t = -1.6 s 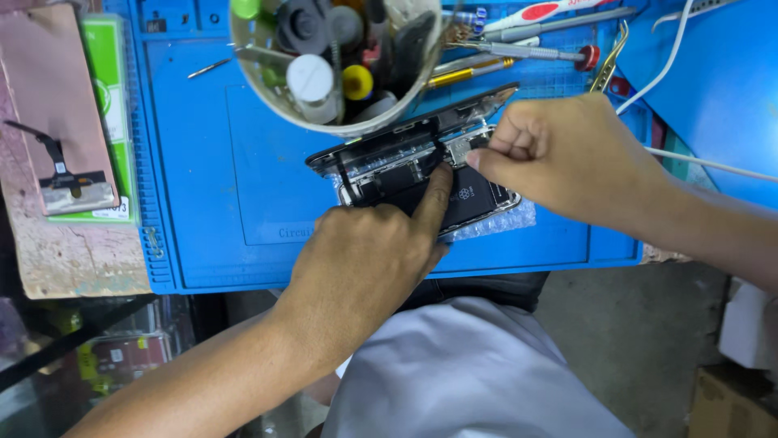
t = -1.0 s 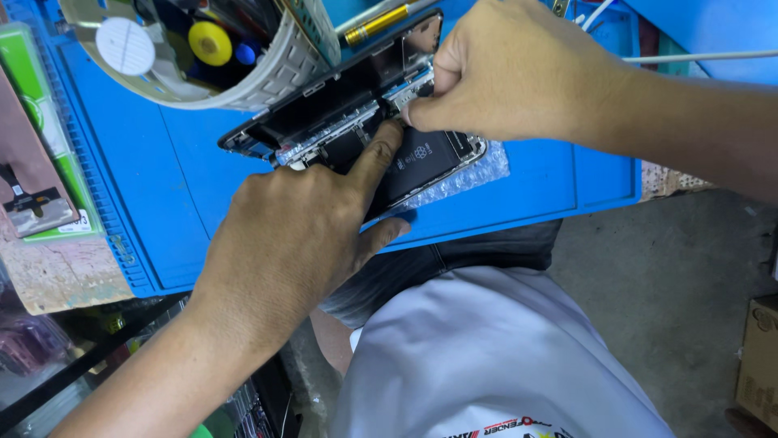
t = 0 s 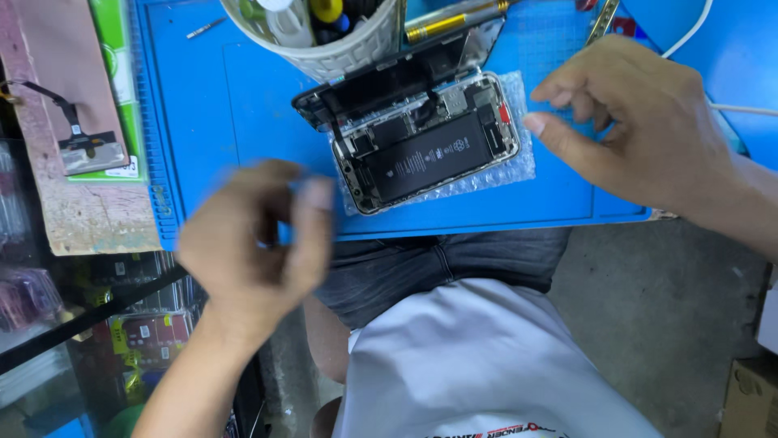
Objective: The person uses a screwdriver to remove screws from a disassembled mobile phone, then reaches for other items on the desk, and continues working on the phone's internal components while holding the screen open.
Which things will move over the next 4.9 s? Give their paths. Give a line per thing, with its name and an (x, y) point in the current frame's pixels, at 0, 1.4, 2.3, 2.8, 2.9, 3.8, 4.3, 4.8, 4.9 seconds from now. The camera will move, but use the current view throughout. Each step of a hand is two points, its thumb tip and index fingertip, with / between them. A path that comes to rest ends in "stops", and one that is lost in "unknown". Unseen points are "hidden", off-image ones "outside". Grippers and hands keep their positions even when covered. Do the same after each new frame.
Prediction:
opened black iPhone with attached screen: (419, 140) (380, 145) (379, 130) (376, 140) (376, 142) (416, 130) (420, 129) (414, 133) (412, 138)
left hand: (343, 191)/(304, 158) (377, 196)/(209, 60) (358, 191)/(224, 78) (362, 193)/(204, 94) (364, 196)/(210, 90) (408, 196)/(231, 98) (408, 193)/(226, 92) (416, 199)/(248, 95) (416, 200)/(251, 89)
right hand: (538, 125)/(548, 94) (491, 137)/(443, 117) (462, 88)/(466, 77) (458, 95)/(466, 78) (460, 98)/(468, 81) (469, 95)/(470, 86) (543, 78)/(512, 85) (472, 103)/(469, 90) (478, 120)/(472, 104)

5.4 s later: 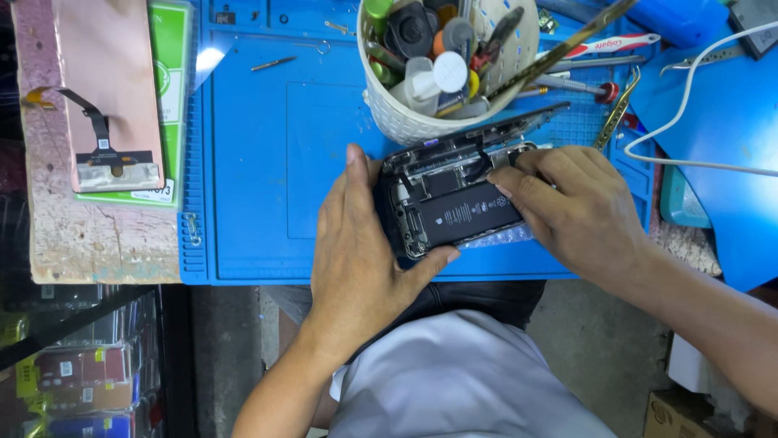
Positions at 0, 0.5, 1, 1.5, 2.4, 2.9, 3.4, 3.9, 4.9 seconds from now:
opened black iPhone with attached screen: (459, 201) (471, 161) (471, 161) (471, 161) (471, 161) (471, 161) (452, 150) (444, 155) (447, 159)
white plastic tool basket: (445, 63) (445, 63) (445, 63) outside outside outside outside hidden hidden
left hand: (452, 257)/(343, 148) (467, 159)/outside outside outside outside outside (368, 130)/(335, 60) (372, 123)/(332, 73) (362, 122)/(337, 100)
right hand: (510, 192)/(498, 177) (510, 168)/(586, 69) (446, 118)/outside (433, 79)/outside unknown

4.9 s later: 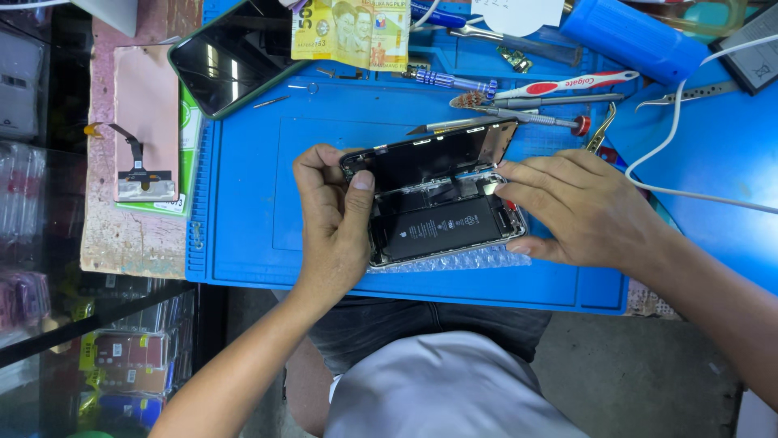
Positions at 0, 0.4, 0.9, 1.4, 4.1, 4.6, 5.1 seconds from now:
opened black iPhone with attached screen: (440, 209) (438, 209) (443, 219) (463, 221) (441, 193) stops
smartphone in green case: (233, 58) (233, 58) (233, 58) (233, 58) outside outside outside
left hand: (366, 174)/(345, 157) (359, 172)/(337, 154) (373, 199)/(353, 181) (403, 267)/(411, 245) (191, 16)/outside (239, 42)/(231, 27) (320, 39)/(319, 43)
right hand: (507, 247)/(505, 188) (506, 246)/(505, 190) (510, 264)/(523, 222) unknown

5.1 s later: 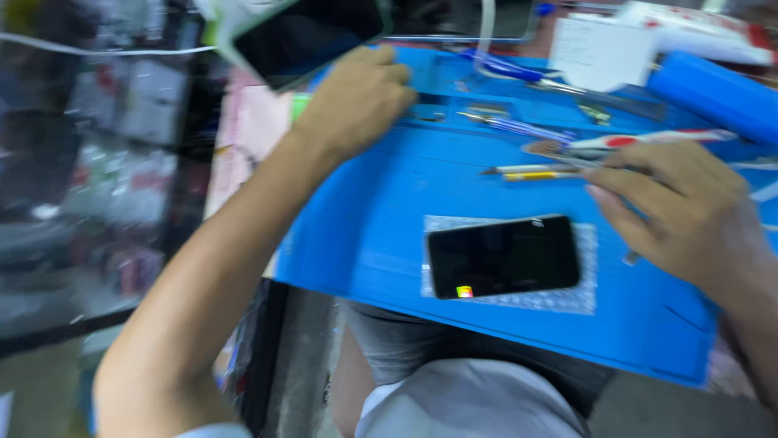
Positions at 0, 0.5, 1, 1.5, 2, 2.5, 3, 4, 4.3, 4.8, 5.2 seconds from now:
opened black iPhone with attached screen: (502, 257) (502, 257) (502, 257) (524, 260) (483, 266) (484, 267) (476, 267) stops
small metal connector bracket: hidden hidden (548, 250) (563, 288) (574, 294) (576, 291) (542, 269) hidden hidden hidden hidden
left hand: (401, 107)/(399, 110) (395, 129)/(397, 118) (524, 253)/(525, 251) (526, 301)/(532, 252) (440, 313)/(449, 230) (440, 262)/(443, 232) (417, 224)/(428, 220) (395, 225)/(408, 222) stops
right hand: (603, 199)/(603, 180) (589, 202)/(591, 188) (558, 271)/(550, 239) (578, 301)/(586, 286) (590, 311)/(590, 297) (590, 302)/(591, 288) (552, 286)/(553, 272) (517, 267)/(512, 243) (513, 297)/(503, 265) (495, 291)/(496, 257) (507, 289)/(509, 260)

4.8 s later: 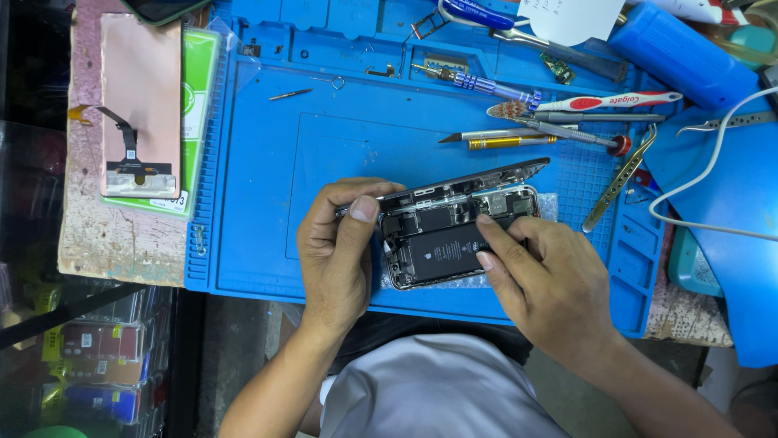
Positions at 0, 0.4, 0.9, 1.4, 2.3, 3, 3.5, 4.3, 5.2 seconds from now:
right hand: (482, 261)/(483, 224) (495, 258)/(498, 227) (500, 232)/(501, 213) (499, 235)/(508, 223) (522, 227)/(524, 224) (544, 250)/(533, 234) (496, 264)/(505, 245) (506, 258)/(500, 236) (575, 199)/(569, 180)

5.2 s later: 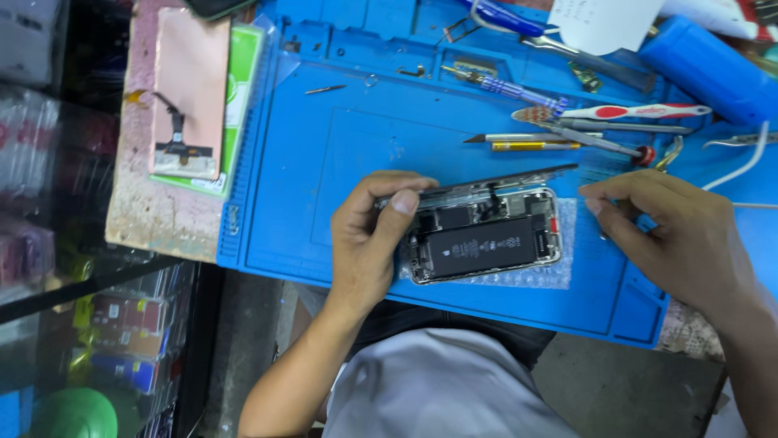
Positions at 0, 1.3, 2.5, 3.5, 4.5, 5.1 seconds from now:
opened black iPhone with attached screen: (481, 235) (462, 237) (474, 240) (475, 240) (470, 241) (470, 245)
right hand: (599, 211)/(594, 192) (505, 254)/(503, 240) (519, 263)/(525, 255) (526, 279)/(508, 248) (510, 269)/(502, 235) (513, 273)/(494, 239)

